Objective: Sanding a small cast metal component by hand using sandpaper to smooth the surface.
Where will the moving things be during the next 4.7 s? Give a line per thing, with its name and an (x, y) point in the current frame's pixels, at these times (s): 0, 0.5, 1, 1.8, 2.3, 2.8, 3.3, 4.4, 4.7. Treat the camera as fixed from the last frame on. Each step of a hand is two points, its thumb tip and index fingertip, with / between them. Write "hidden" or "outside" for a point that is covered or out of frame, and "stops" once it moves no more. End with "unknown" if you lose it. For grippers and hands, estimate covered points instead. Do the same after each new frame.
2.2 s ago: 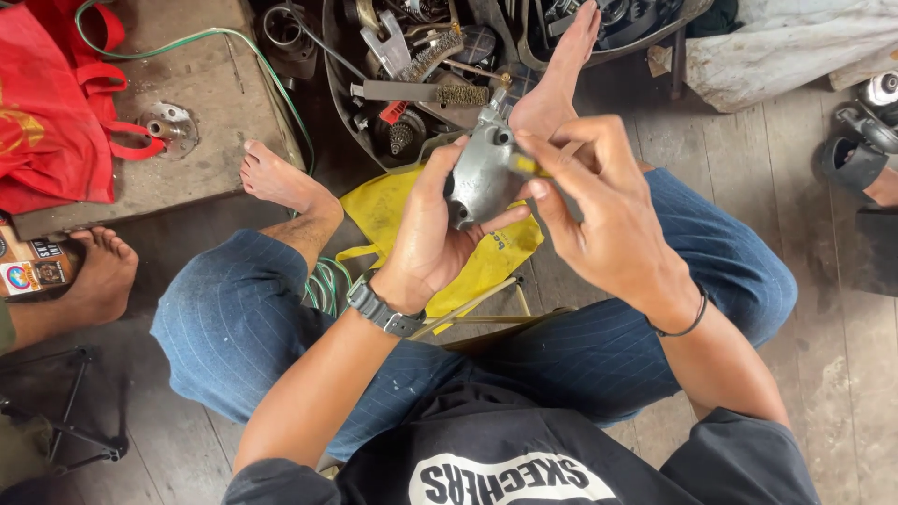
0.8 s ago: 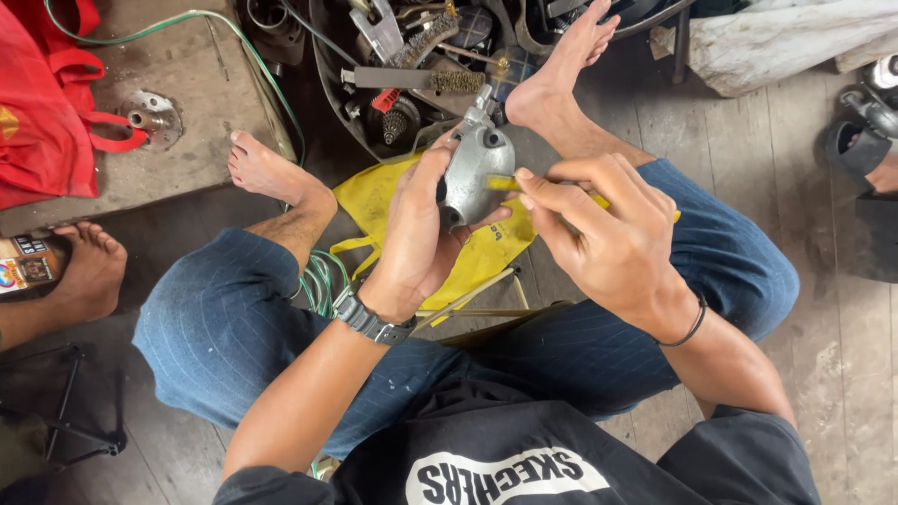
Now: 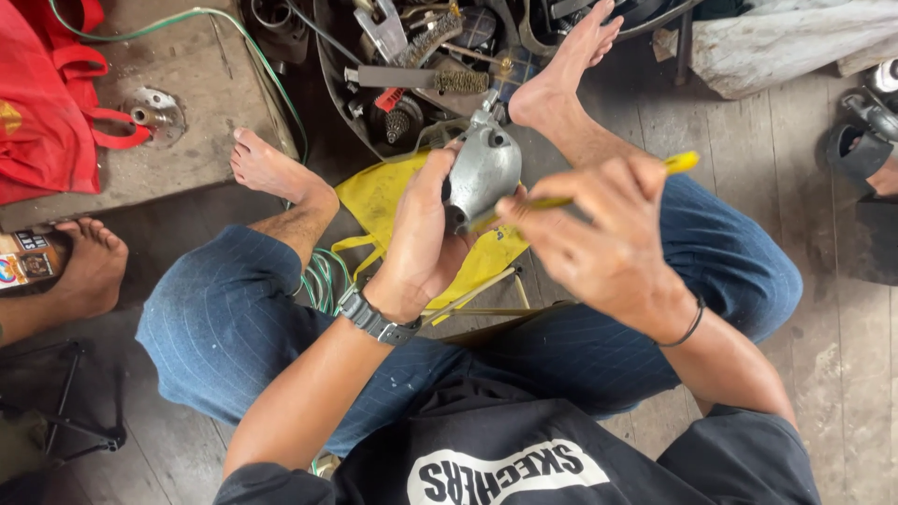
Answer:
small yellow-handled brush: (578, 195) (574, 194) (587, 172) (576, 190) (597, 171) (571, 195) (599, 174) (583, 188) (599, 174)
left hand: (461, 154)/(487, 152) (456, 154)/(486, 153) (457, 156)/(480, 152) (464, 168)/(474, 179) (467, 167)/(490, 164) (469, 166)/(479, 182) (466, 167)/(491, 169) (472, 171)/(482, 179) (468, 168)/(488, 170)
right hand: (498, 212)/(501, 205) (494, 212)/(496, 212) (525, 180)/(519, 197) (497, 236)/(522, 210) (511, 210)/(545, 196) (490, 233)/(518, 221) (516, 208)/(545, 202) (494, 228)/(523, 212) (512, 207)/(544, 199)

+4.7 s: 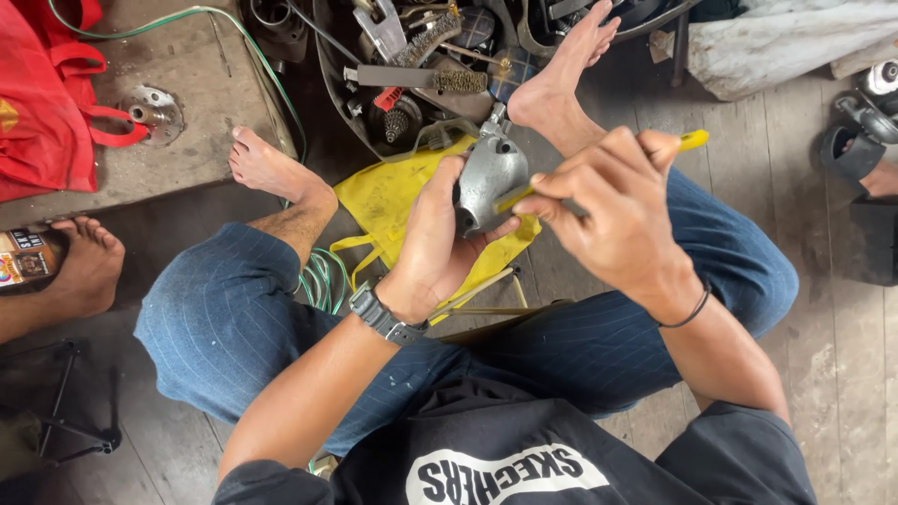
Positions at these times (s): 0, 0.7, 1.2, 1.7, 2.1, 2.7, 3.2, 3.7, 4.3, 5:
small yellow-handled brush: (599, 171) (594, 177) (565, 200) (601, 171) (594, 178) (582, 188) (593, 179) (564, 207) (566, 211) (573, 219)
left hand: (469, 166)/(488, 168) (470, 167)/(489, 171) (466, 162)/(470, 185) (469, 166)/(490, 168) (469, 164)/(490, 163) (470, 164)/(480, 170) (470, 164)/(491, 166) (467, 162)/(477, 177) (467, 160)/(493, 156) (471, 159)/(487, 120)
right hand: (513, 204)/(544, 196) (509, 205)/(539, 200) (480, 237)/(509, 225) (516, 198)/(545, 193) (506, 201)/(538, 202) (490, 224)/(523, 209) (506, 203)/(538, 195) (484, 226)/(518, 221) (503, 223)/(517, 208) (507, 227)/(523, 212)

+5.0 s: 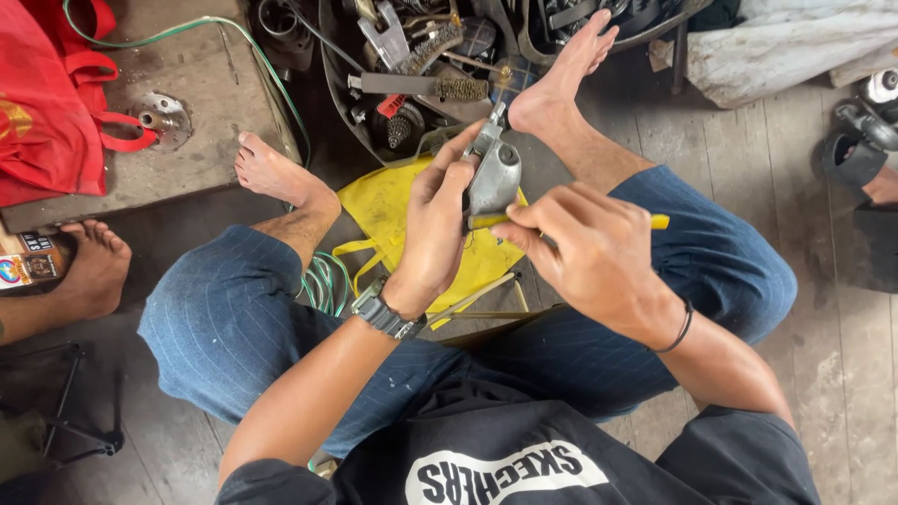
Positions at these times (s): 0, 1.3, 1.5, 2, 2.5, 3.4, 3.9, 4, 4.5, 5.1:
silver cast metal housing: (492, 177) (511, 176) (514, 181) (513, 176) (513, 173) (505, 167) stops
small yellow-handled brush: (568, 220) (600, 217) (598, 226) (630, 212) (613, 222) (606, 214) (591, 226) (602, 213) (588, 223) (602, 219)
left hand: (469, 162)/(485, 124) (500, 172)/(506, 113) (505, 176)/(512, 115) (504, 178)/(513, 122) (499, 176)/(506, 117) (495, 170)/(497, 112) (496, 175)/(496, 109) (496, 172)/(493, 108) stops
right hand: (504, 228)/(520, 214) (532, 219)/(549, 209) (527, 228)/(545, 216) (536, 207)/(576, 209) (525, 216)/(562, 220) (537, 203)/(562, 205) (525, 226)/(550, 226) (539, 202)/(561, 204) (528, 219)/(550, 216) (540, 212)/(560, 211)

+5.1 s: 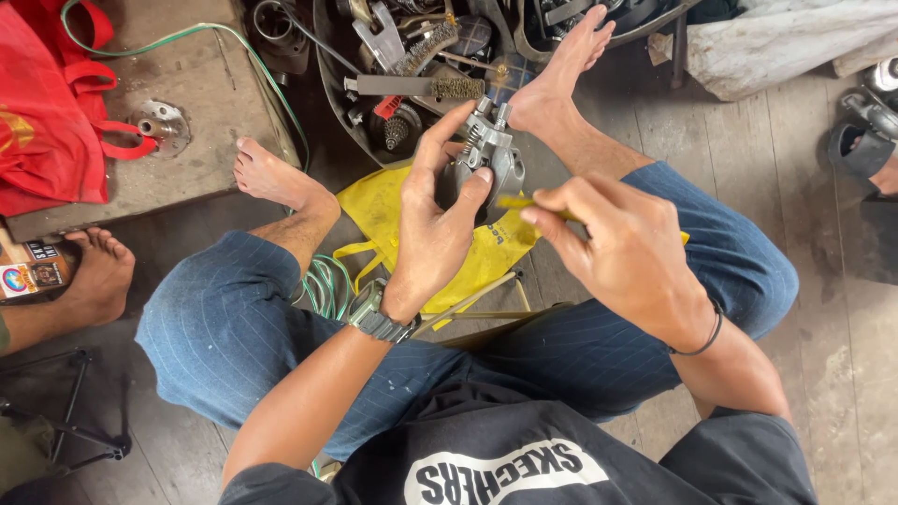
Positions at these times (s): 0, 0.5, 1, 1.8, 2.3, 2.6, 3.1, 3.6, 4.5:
silver cast metal housing: (491, 163) (493, 166) (493, 166) (494, 166) (497, 169) (495, 170) (497, 174) (502, 180) (499, 172)
small yellow-handled brush: (592, 219) (593, 223) (590, 222) (601, 208) (591, 223) (598, 214) (599, 205) (602, 197) (590, 213)
left hand: (480, 173)/(473, 108) (486, 174)/(482, 108) (487, 176)/(481, 111) (489, 175)/(485, 111) (491, 180)/(488, 116) (491, 179)/(489, 115) (495, 186)/(496, 120) (504, 191)/(507, 125) (495, 182)/(497, 124)
right hand: (530, 212)/(550, 211) (526, 220)/(550, 219) (525, 221)/(551, 218) (542, 199)/(562, 198) (528, 225)/(550, 219) (533, 215)/(559, 211) (546, 202)/(567, 201) (550, 195)/(572, 192) (532, 215)/(551, 207)

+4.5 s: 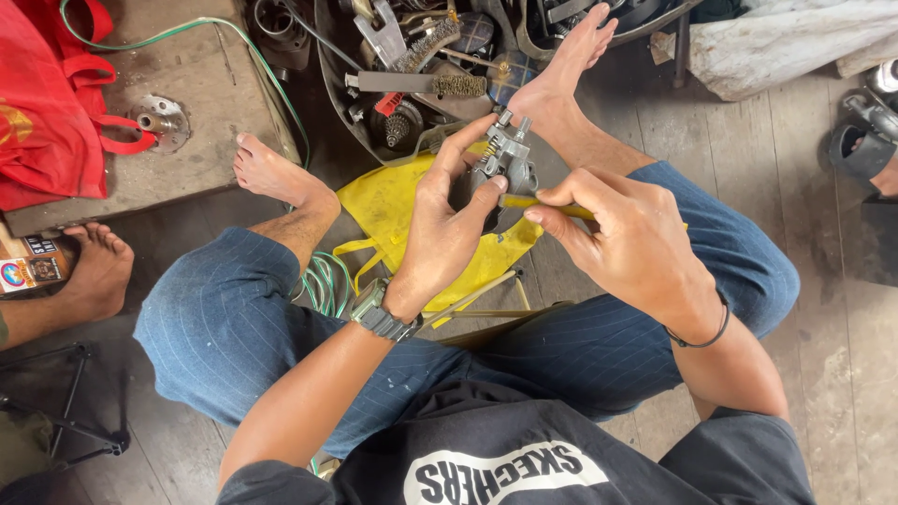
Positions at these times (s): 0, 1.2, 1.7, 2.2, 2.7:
small yellow-handled brush: (593, 213) (565, 234) (577, 215) (557, 236) (575, 218)
left hand: (498, 181)/(500, 122) (479, 169)/(490, 123) (483, 165)/(498, 127) (483, 157)/(501, 133) (481, 152)/(502, 140)
right hand: (535, 215)/(554, 207) (507, 235)/(529, 230) (527, 209)/(547, 206) (498, 237)/(521, 232) (520, 210)/(539, 208)

